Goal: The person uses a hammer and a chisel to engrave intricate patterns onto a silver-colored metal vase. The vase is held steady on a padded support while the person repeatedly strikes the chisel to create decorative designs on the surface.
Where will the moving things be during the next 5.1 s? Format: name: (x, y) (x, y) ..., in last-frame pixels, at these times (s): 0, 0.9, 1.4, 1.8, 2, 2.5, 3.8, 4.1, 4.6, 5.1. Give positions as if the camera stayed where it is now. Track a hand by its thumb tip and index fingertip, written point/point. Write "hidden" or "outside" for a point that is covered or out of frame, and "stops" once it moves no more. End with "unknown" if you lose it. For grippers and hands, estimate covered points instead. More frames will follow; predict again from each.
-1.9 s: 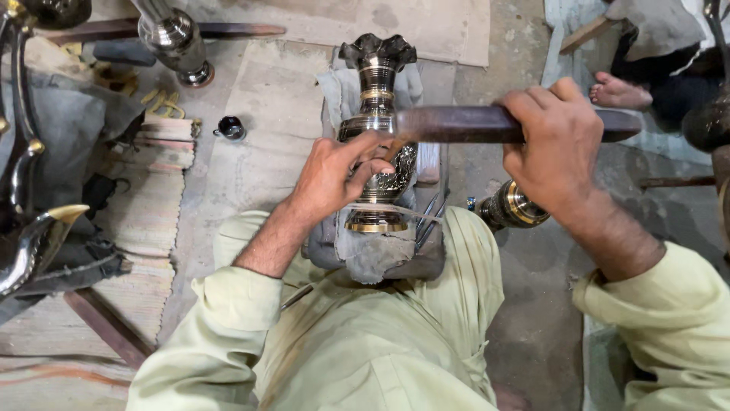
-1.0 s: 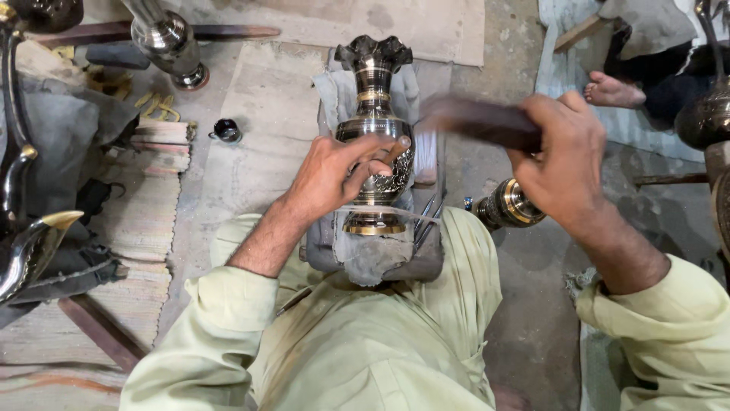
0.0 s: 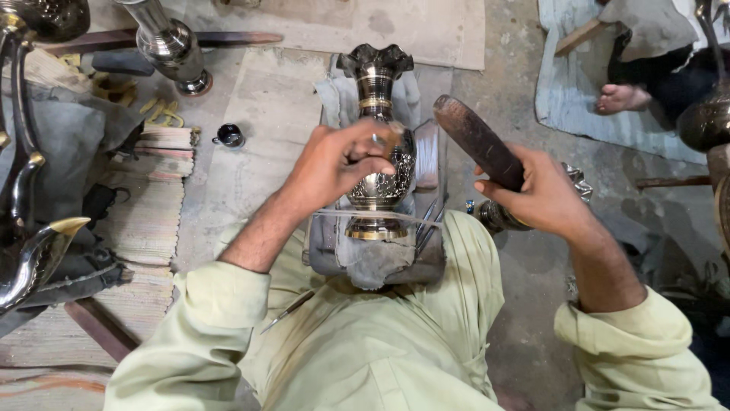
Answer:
dark wooden mallet stick: (497, 160) (517, 140) (535, 140) (527, 141) (538, 139) (540, 154) (546, 155) (506, 178) stops
small orange-brown chisel: (381, 142) (395, 160) (398, 160) (399, 162) (399, 162) (405, 165) (408, 164) (399, 142) (414, 164) (419, 168)
left hand: (390, 165)/(394, 130) (389, 170)/(399, 141) (384, 171)/(398, 149) (387, 168)/(402, 145) (381, 166)/(405, 144) (374, 170)/(404, 152) (402, 178)/(409, 150) (392, 170)/(398, 138) (392, 174)/(417, 153) (398, 181)/(415, 162)
right hand: (477, 187)/(483, 172) (504, 157)/(518, 130) (508, 142)/(528, 135) (514, 149)/(525, 131) (507, 148)/(530, 139) (511, 152)/(531, 141) (517, 161)/(538, 149) (488, 198)/(508, 184) (509, 197)/(512, 164) (512, 196)/(516, 168)

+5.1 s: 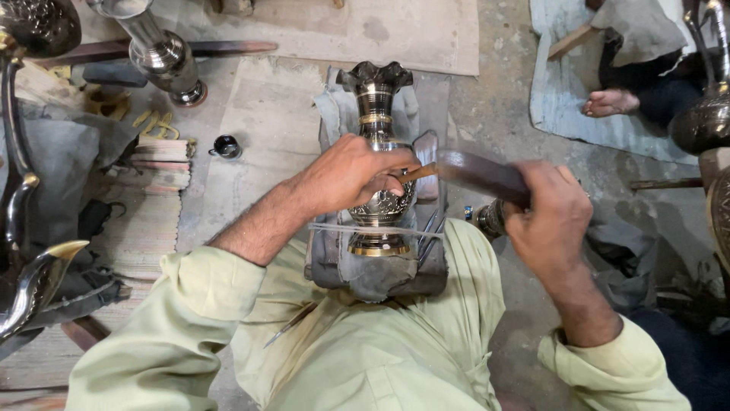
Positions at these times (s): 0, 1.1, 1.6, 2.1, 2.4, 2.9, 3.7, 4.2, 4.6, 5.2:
dark wooden mallet stick: (509, 183) (517, 192) (527, 196) (513, 208) (479, 246) (507, 237) (537, 240) (492, 234) (513, 246) (480, 246)
small orange-brown chisel: (415, 175) (413, 179) (418, 174) (411, 163) (418, 172) (421, 183) (425, 189) (427, 185) (426, 198) (426, 185)
left hand: (394, 189)/(410, 169) (401, 196)/(415, 173) (402, 193)/(412, 167) (405, 181)/(414, 162) (409, 190)/(420, 163) (405, 196)/(416, 174) (391, 191)/(427, 176) (403, 199)/(424, 184) (400, 203)/(423, 185) (410, 198)/(425, 175)
right hand: (511, 198)/(513, 169) (514, 210)/(520, 188) (511, 199)/(524, 177) (507, 224)/(504, 193) (458, 254)/(457, 234) (470, 248)/(503, 229) (497, 236)/(527, 227) (480, 251)/(505, 223) (486, 248)/(517, 222) (465, 258)/(487, 227)

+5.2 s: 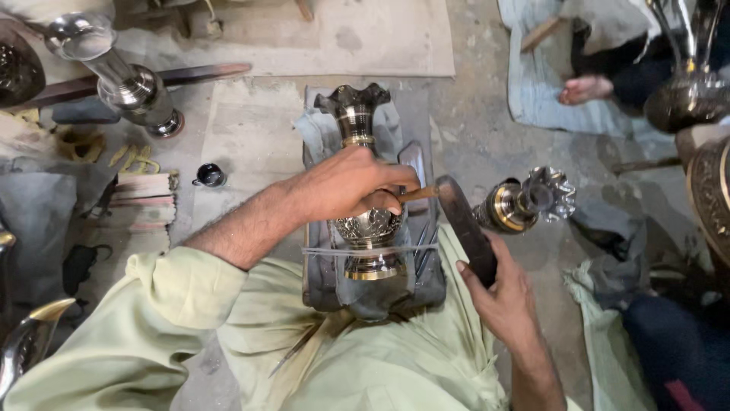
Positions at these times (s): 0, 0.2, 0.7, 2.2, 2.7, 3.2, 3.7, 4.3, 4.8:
dark wooden mallet stick: (476, 249) (516, 244) (480, 248) (508, 229) (526, 232) (485, 232) (487, 218) (462, 232) (497, 190)
small orange-brown chisel: (415, 195) (418, 200) (417, 200) (415, 188) (417, 194) (417, 189) (415, 181) (410, 170) (408, 165)
left hand: (401, 210)/(414, 185) (401, 214)/(413, 190) (399, 213)/(406, 198) (399, 205)/(408, 185) (399, 204)/(415, 179) (399, 208)/(413, 185) (401, 203)/(409, 179) (399, 193)/(408, 161) (397, 189)/(401, 163)
right hand: (462, 262)/(481, 229) (481, 247)/(508, 234) (471, 268)/(483, 232) (483, 230)/(508, 204) (488, 233)/(515, 213) (479, 250)/(494, 218) (488, 241)/(498, 206) (439, 244)/(446, 227) (474, 191)/(492, 172)

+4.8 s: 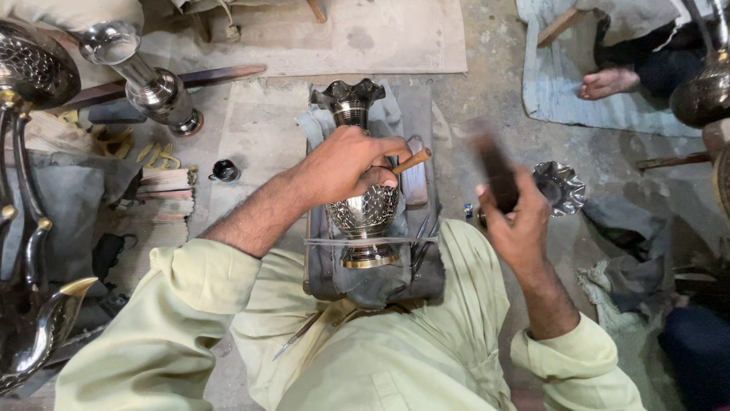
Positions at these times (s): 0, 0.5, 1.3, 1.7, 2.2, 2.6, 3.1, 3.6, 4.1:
dark wooden mallet stick: (502, 187) (488, 185) (493, 192) (524, 185) (484, 199) (484, 163) (502, 151) (495, 155) (517, 148)
small orange-brown chisel: (409, 162) (408, 167) (409, 169) (410, 162) (387, 156) (391, 163) (393, 162) (394, 163) (394, 170)
left hand: (398, 186)/(403, 159) (392, 188)/(406, 160) (394, 190)/(405, 166) (395, 182)/(406, 157) (384, 179)/(386, 152) (384, 181)/(385, 160) (383, 183)/(384, 160) (384, 183)/(389, 160) (380, 183)/(390, 163)
right hand: (479, 188)/(497, 168) (486, 197)/(492, 170) (490, 205)/(500, 181) (494, 192)/(516, 174) (473, 213)/(483, 196) (490, 174)/(490, 153) (483, 155)/(497, 140) (491, 165)/(494, 148) (485, 161)/(504, 147)

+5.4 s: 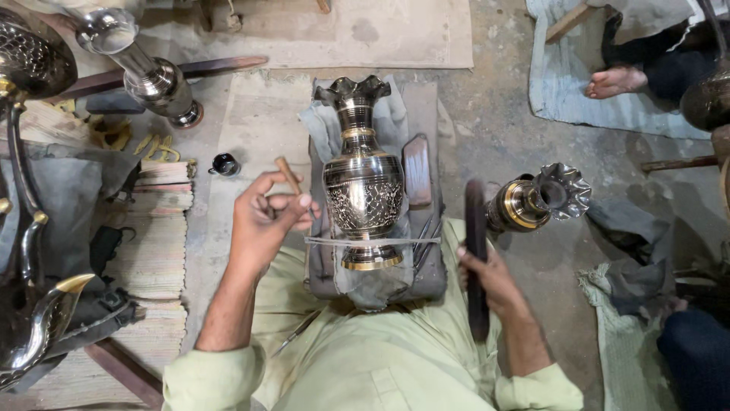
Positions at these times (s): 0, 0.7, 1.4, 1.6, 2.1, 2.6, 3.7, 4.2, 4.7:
dark wooden mallet stick: (476, 258) (465, 252) (478, 220) (472, 177) (471, 125) (451, 118) (450, 98) (456, 92) (466, 122)
small orange-brown chisel: (291, 179) (316, 194) (351, 189) (351, 188) (347, 190) (350, 191) stops
left hand: (306, 198)/(300, 179) (336, 211)/(321, 191) (369, 192)/(348, 176) (368, 190)/(348, 175) (368, 186)/(348, 180) (369, 188)/(349, 174) (371, 191)/(356, 170) (370, 192)/(355, 170) (370, 193)/(355, 177)
right hand: (460, 250)/(460, 248) (447, 249)/(451, 250) (460, 227)/(459, 213) (464, 195)/(479, 178) (467, 129)/(461, 118) (468, 125)/(461, 112) (451, 129)/(455, 109) (456, 115)/(462, 96) (463, 129)/(455, 115)

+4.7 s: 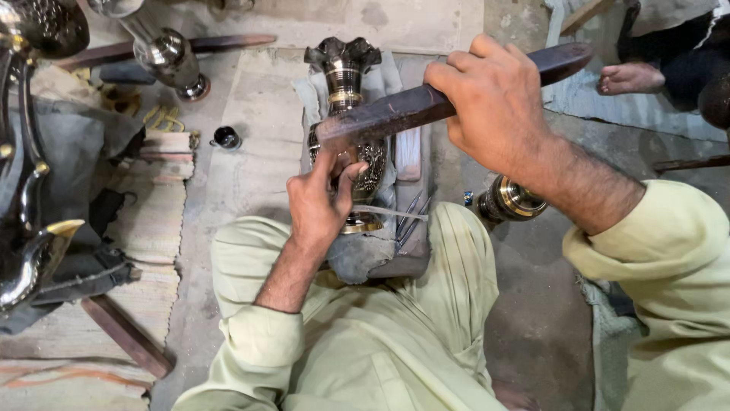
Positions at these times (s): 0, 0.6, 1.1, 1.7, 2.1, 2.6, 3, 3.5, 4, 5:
dark wooden mallet stick: (454, 96) (456, 71) (459, 82) (459, 124) (464, 115) (473, 122) (481, 131) (488, 130) (525, 124) (497, 146)
small orange-brown chisel: (340, 160) (345, 156) (345, 156) (350, 159) (355, 156) (361, 158) (371, 156) (375, 160) (381, 164) (387, 163)
left hand: (358, 167)/(343, 148) (359, 168)/(349, 143) (364, 168)/(349, 147) (359, 176)/(354, 146) (359, 174)/(354, 148) (366, 175)/(362, 148) (362, 178)/(368, 148) (363, 176)/(372, 145) (373, 180)/(379, 151) (370, 178)/(384, 151)
right hand: (452, 105)/(443, 86) (450, 99)/(458, 74) (468, 97)/(474, 77) (460, 135)/(458, 118) (473, 123)/(461, 104) (474, 130)/(468, 109) (480, 141)/(479, 121) (481, 145)/(485, 129) (482, 141)/(502, 128) (483, 154)/(497, 140)

